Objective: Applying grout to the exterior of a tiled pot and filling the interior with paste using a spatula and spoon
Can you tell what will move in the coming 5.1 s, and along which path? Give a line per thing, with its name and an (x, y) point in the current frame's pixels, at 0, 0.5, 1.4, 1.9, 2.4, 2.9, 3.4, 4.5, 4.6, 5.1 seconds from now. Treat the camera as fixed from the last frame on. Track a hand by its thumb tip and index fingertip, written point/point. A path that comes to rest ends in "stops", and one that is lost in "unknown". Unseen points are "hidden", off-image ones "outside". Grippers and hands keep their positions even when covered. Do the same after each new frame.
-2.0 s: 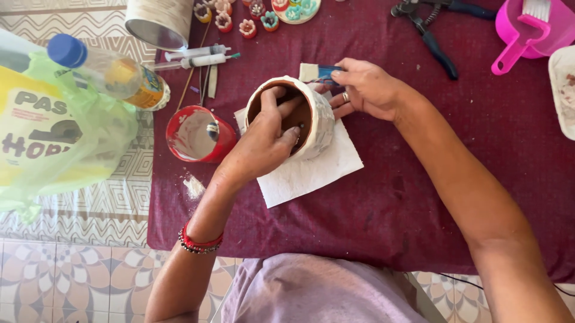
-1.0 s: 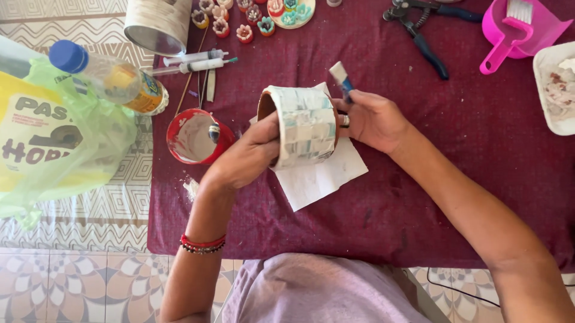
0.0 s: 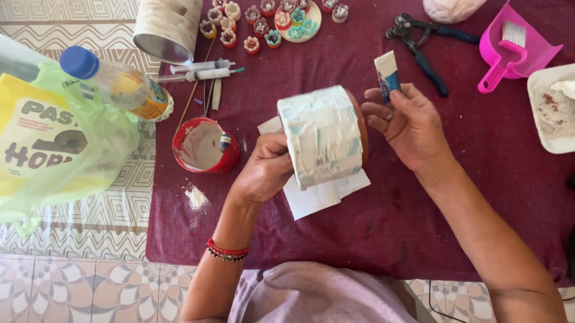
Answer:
mosaic-tiled clay pot: (322, 136) (315, 141) (330, 107) (341, 90) (328, 104) (332, 139) (332, 143) (329, 149) (327, 148) (322, 142)
flat blue-handled paintbrush: (389, 77) (362, 97) (380, 76) (389, 70) (400, 62) (414, 52) (321, 106) (306, 126) (307, 125) (312, 140)
white paper sheet: (319, 190) (319, 190) (319, 190) (319, 190) (318, 176) (330, 186) stops
left hand: (306, 156)/(315, 149) (310, 159)/(327, 165) (312, 134)/(326, 124) (332, 107)/(349, 105) (320, 115)/(336, 116) (326, 150)/(342, 134) (324, 152)/(336, 156) (322, 169)/(339, 152) (322, 166)/(342, 137) (317, 157)/(333, 133)
right hand: (395, 91)/(393, 94) (365, 116)/(360, 117) (382, 93)/(374, 94) (376, 89)/(377, 94) (374, 77)/(385, 84) (431, 56)/(449, 55) (334, 112)/(333, 106) (321, 129)/(316, 123) (322, 130)/(316, 125) (330, 152)/(321, 147)

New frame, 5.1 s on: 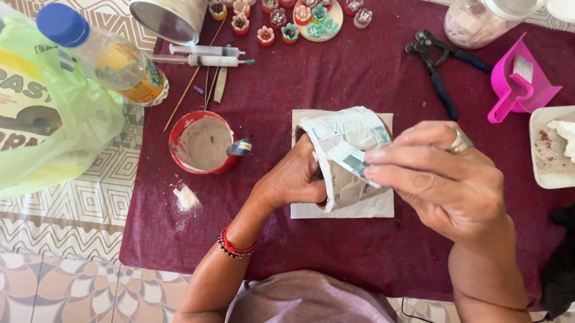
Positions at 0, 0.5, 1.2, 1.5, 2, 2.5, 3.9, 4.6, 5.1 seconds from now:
mosaic-tiled clay pot: (346, 158) (348, 162) (341, 149) (344, 151) (341, 146) (344, 153) stops
flat blue-handled paintbrush: (358, 164) (381, 154) (375, 174) (384, 150) (362, 178) (355, 160) (389, 125) (427, 143) (412, 135)
left hand: (338, 173)/(361, 150) (354, 186)/(376, 148) (346, 171)/(358, 140) (353, 181)/(366, 143) (343, 171)/(356, 147) (351, 181)/(367, 151) (352, 182)/(365, 146) (345, 186)/(355, 165) (340, 183)/(341, 172)
right hand: (380, 181)/(367, 173) (402, 167)/(397, 161) (400, 186)/(390, 186) (407, 158)/(407, 160) (378, 204)/(382, 202) (368, 178)/(372, 176) (409, 129)/(406, 134) (452, 168)/(451, 158) (443, 135)/(430, 142)

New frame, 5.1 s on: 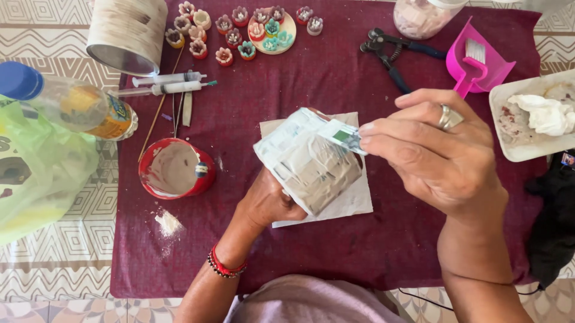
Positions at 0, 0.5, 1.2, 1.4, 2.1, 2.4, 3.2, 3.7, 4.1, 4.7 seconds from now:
mosaic-tiled clay pot: (309, 161) (299, 153) (304, 158) (307, 160) (306, 159) (302, 156) (294, 150) (297, 149) (289, 145) (304, 147)
flat blue-handled paintbrush: (347, 138) (352, 179) (329, 190) (334, 177) (301, 185) (315, 185) (310, 169) (322, 132) (312, 153) (314, 142)
left hand: (309, 189)/(308, 177) (311, 180)/(301, 179) (313, 170)/(311, 165) (318, 175)/(320, 163) (302, 161)/(312, 163) (307, 162)/(313, 152) (301, 149)/(308, 144) (305, 149)/(306, 139) (301, 149)/(302, 137) (268, 148)/(269, 140)
right hand: (372, 135)/(364, 143) (369, 201)/(372, 195) (344, 214)/(351, 215) (349, 199)/(352, 193) (332, 200)/(325, 203) (350, 215)/(339, 199) (349, 179)/(332, 181) (338, 137)/(340, 141) (331, 162)/(330, 166) (333, 155)/(335, 155)

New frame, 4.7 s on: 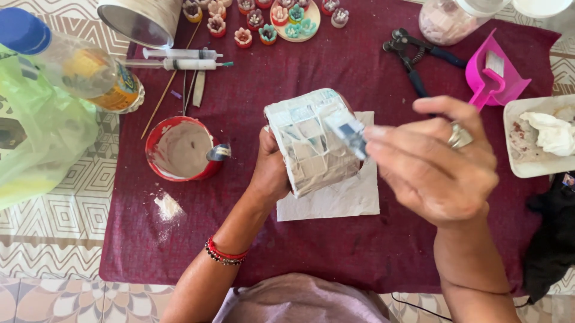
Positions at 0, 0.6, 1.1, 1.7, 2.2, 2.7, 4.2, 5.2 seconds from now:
flat blue-handled paintbrush: (349, 134) (353, 170) (338, 173) (327, 137) (314, 157) (324, 184) (339, 136) (373, 120)
left hand: (277, 139)/(279, 131) (274, 141)/(276, 132) (320, 142)/(324, 128) (330, 148)/(338, 143) (323, 141)/(331, 133) (310, 137)/(315, 127) (297, 126)/(307, 115) (293, 136)/(298, 122)
right hand: (369, 150)/(370, 150) (368, 198)/(370, 192) (351, 203)/(360, 206) (349, 153)/(350, 151) (335, 170)/(334, 176) (340, 204)/(344, 212) (356, 141)/(359, 156) (393, 119)/(396, 101)

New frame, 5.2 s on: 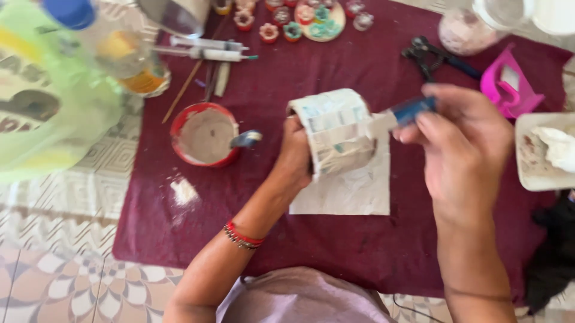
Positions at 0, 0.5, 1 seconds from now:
mosaic-tiled clay pot: (332, 134) (341, 150) (351, 137)
flat blue-handled paintbrush: (402, 114) (215, 188) (206, 178)
left hand: (313, 129)/(320, 116) (250, 173)/(252, 159) (341, 136)/(348, 127)
right hand: (422, 114)/(428, 96) (231, 219)/(226, 214) (216, 194)/(214, 198)

